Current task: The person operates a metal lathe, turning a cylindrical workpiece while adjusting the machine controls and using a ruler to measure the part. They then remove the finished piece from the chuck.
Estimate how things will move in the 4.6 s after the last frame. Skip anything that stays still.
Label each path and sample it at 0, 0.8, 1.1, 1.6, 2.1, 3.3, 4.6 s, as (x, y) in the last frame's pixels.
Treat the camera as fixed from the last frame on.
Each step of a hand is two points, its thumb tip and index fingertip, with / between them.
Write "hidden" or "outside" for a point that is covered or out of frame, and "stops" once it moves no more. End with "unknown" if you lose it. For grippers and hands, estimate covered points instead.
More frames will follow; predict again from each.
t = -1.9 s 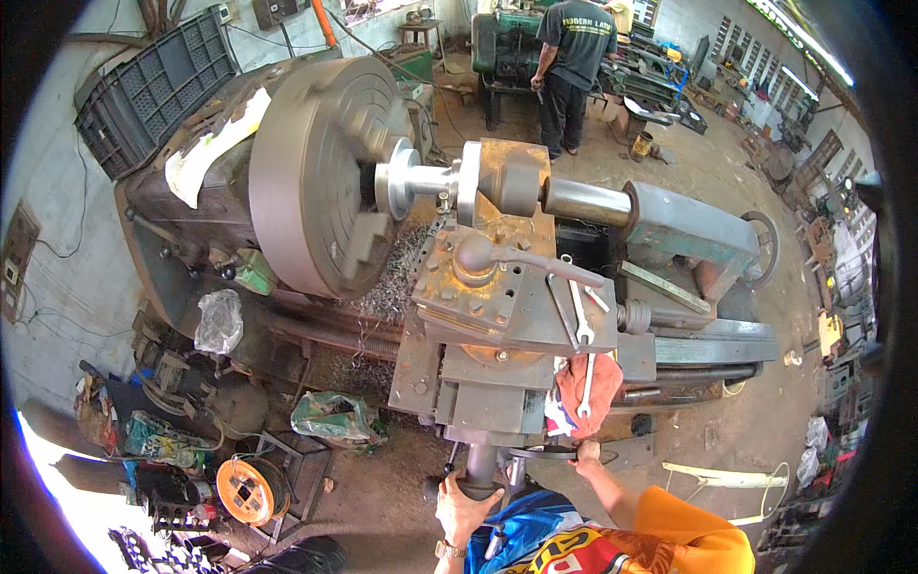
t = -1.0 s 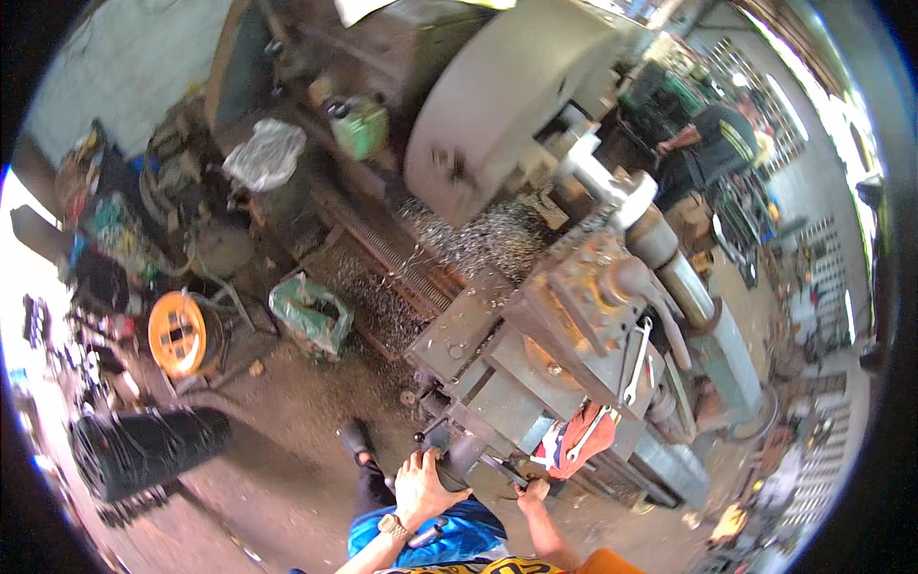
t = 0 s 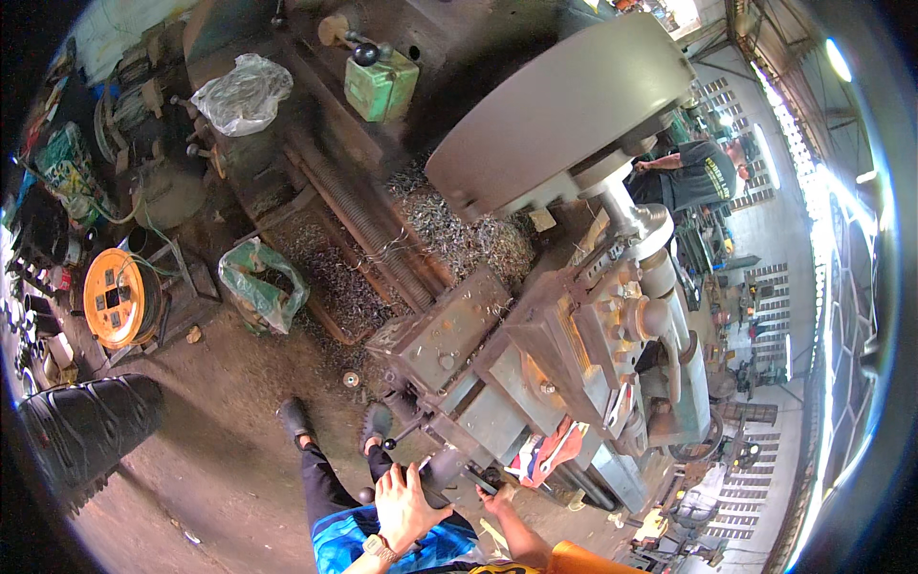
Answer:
cross-slide crank with round dial: (427, 488) (399, 479) (391, 479) (392, 477) (399, 477) (412, 466) (393, 475)
carriage handwheel: (480, 481) (449, 473) (445, 472) (455, 473) (467, 476) hidden (463, 473)
left hand: (449, 508)/(410, 463) (429, 501)/(392, 457) (419, 500)/(386, 456) (423, 497)/(388, 455) (427, 498)/(392, 456) (444, 495)/(412, 456) (420, 495)/(391, 456)
right hand: (503, 479)/(488, 475) (460, 464)/(446, 460) (446, 460)/(429, 456) (461, 468)/(452, 468) (476, 475)/(459, 478) (442, 455)/(450, 440) (480, 480)/(451, 488)

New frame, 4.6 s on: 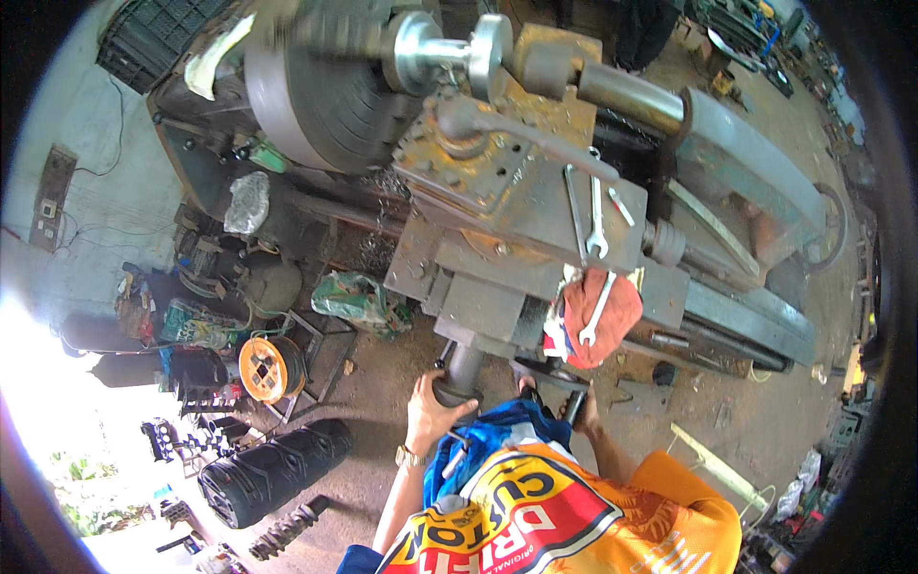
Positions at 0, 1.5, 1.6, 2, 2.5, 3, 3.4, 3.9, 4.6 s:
green switch box: (268, 156) (268, 156) (268, 156) (268, 156) (284, 146) (270, 147) (255, 149) (243, 155) (194, 172)
cross-slide crank with round dial: (455, 393) (463, 373) (464, 373) (472, 395) stops
left hand: (475, 405)/(440, 374) (482, 385)/(441, 355) (482, 386)/(441, 356) (312, 240)/(304, 225) (289, 149)/(263, 129) (292, 147)/(269, 124) (288, 148)/(265, 120) (287, 149)/(273, 119) (276, 163)/(248, 142)
right hand: (599, 379)/(570, 398) (555, 418)/(551, 415) (558, 419)/(554, 416) (535, 400)/(534, 383) (451, 400)/(494, 384) (457, 396)/(499, 388) (459, 399)/(496, 391) stops

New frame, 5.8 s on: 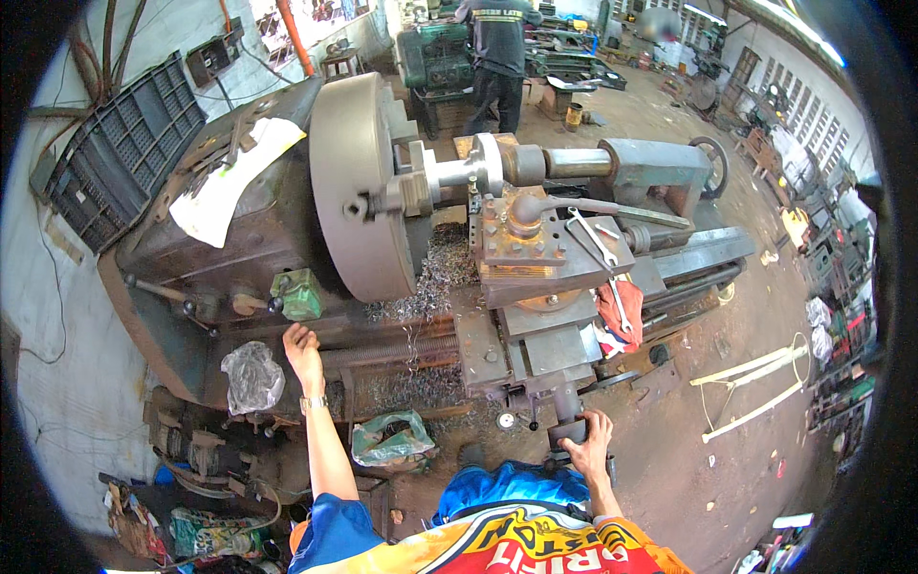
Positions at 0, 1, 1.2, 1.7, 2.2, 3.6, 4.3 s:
green switch box: (297, 294) (297, 294) (297, 294) (297, 294) (293, 339) (275, 306) (285, 307)
gear lever with black knob: (260, 304) (220, 299) (219, 302) (213, 298) stops
left hand: (311, 334)/(297, 324) (178, 287)/(186, 290) (178, 284)/(181, 290) (290, 341)/(291, 340) (317, 355)/(336, 340) (307, 295)/(279, 311) (319, 312)/(285, 318)

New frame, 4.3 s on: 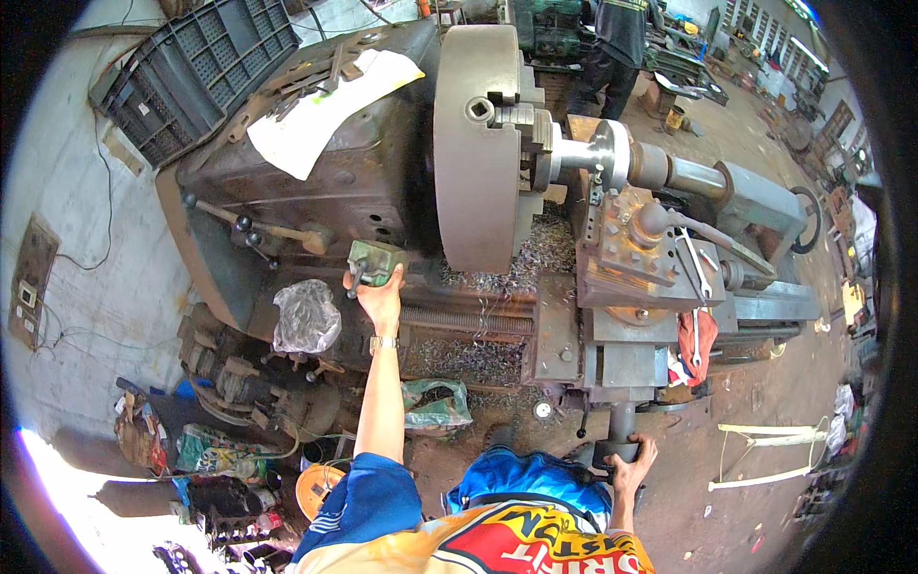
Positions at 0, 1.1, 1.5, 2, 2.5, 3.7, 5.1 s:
large round lathe chuck: (486, 148) (486, 148) (486, 148) (485, 148) (484, 150) (470, 132) (470, 132)
cross-slide crank with round dial: (615, 453) (616, 453) (615, 454) (616, 451) (616, 452) (623, 455) (630, 439)
left hand: (397, 266)/(358, 265) (415, 271)/(374, 268) (506, 299)/(503, 280) (504, 112)/(433, 67) (494, 156)/(424, 121) (478, 446)/(472, 436) (623, 434)/(619, 418)
right hand: (612, 460)/(633, 442) (610, 459)/(633, 440) (600, 454)/(629, 439) (597, 451)/(627, 435) (602, 452)/(627, 436) (639, 486)/(644, 471) (718, 464)/(721, 448)

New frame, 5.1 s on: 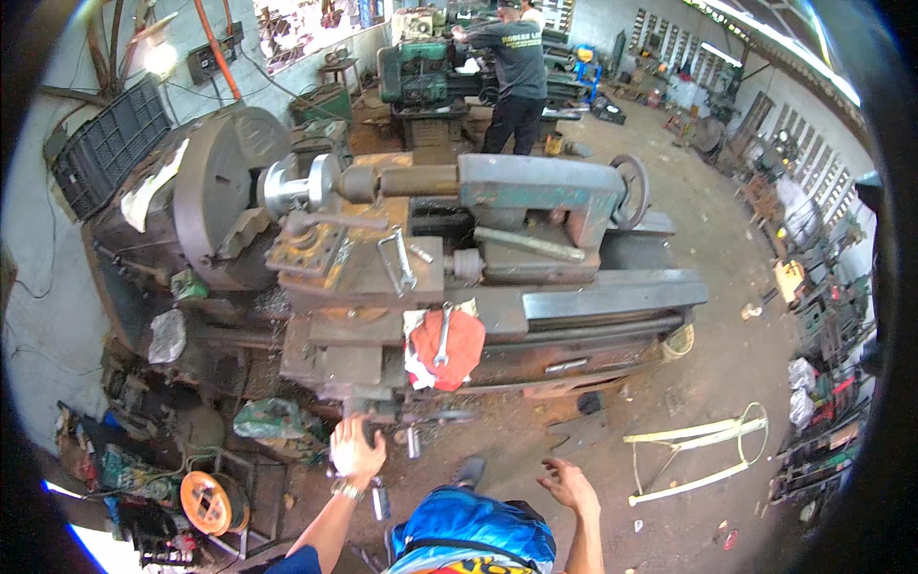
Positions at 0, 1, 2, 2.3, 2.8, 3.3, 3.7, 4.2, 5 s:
left hand: (377, 435)/(366, 417) (352, 444)/(343, 436) (342, 443)/(331, 440) (341, 439)/(333, 436) (342, 444)/(329, 438) (345, 447)/(338, 446) (348, 441)/(340, 437) stops
right hand: (539, 481)/(547, 463) (456, 364)/(447, 355) (570, 156)/(570, 151) (562, 169)/(565, 167) (564, 169)/(566, 166) (568, 166)/(571, 164) stops

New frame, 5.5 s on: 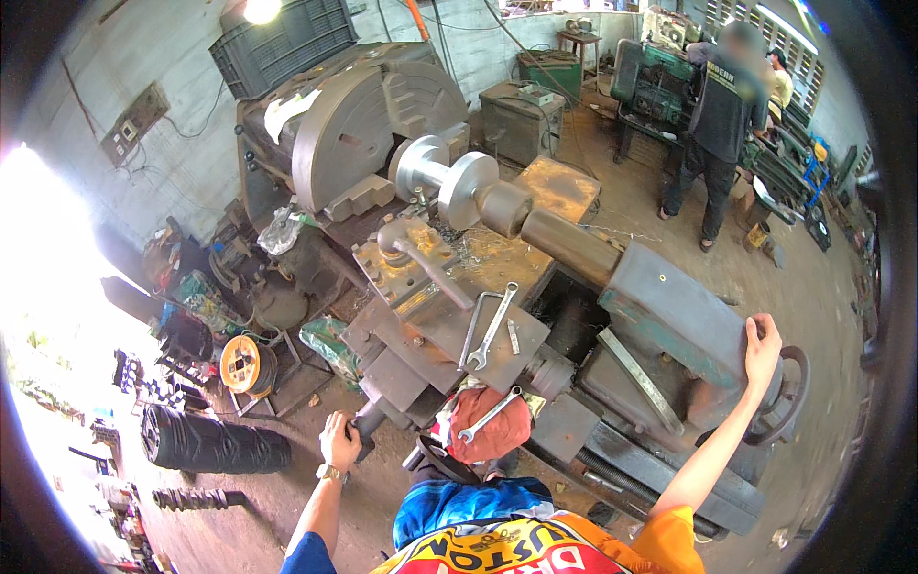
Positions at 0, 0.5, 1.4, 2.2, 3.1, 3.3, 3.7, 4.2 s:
long square metal tube: (641, 380) (641, 380) (641, 380) (641, 380) (623, 376) (616, 380) (530, 363) (543, 317)
right hand: (753, 320)/(755, 322) (755, 318)/(757, 321) (755, 318)/(758, 319) (756, 316)/(758, 319) (637, 420)/(649, 407) (620, 435)/(630, 420) (540, 428)/(563, 407) (574, 384)/(590, 360)

